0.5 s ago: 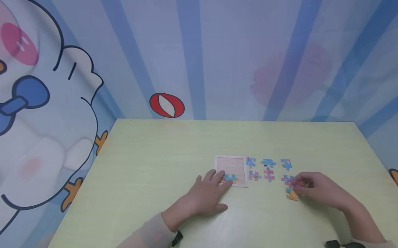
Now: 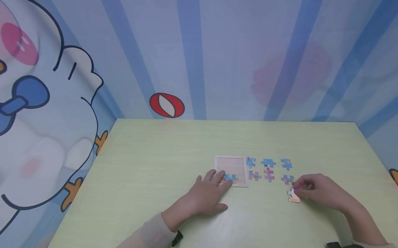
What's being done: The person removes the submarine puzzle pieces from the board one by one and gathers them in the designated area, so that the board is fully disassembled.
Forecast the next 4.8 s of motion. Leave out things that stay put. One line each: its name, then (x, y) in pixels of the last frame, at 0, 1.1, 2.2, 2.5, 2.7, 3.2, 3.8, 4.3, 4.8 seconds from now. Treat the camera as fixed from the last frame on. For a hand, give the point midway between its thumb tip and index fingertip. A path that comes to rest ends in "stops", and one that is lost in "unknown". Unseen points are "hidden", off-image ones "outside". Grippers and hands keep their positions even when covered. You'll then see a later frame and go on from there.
blue puzzle piece with orange edge: (231, 178) (231, 178) (231, 178) (231, 178) (230, 178) (236, 178) (262, 184) (273, 191) (271, 190)
right hand: (285, 186) (246, 173) (232, 176) (232, 175) (232, 173) (236, 171) (260, 177) (270, 184) (269, 182)

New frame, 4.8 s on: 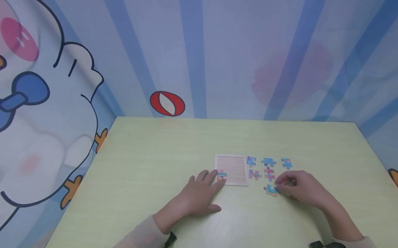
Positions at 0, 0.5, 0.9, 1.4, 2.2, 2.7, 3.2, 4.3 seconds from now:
orange, blue and pink corner puzzle piece: (222, 176) (222, 176) (222, 176) (222, 176) (222, 177) (230, 177) (247, 182) (254, 187)
right hand: (269, 181) (255, 173) (231, 170) (220, 171) (221, 169) (229, 169) (244, 173) (252, 178)

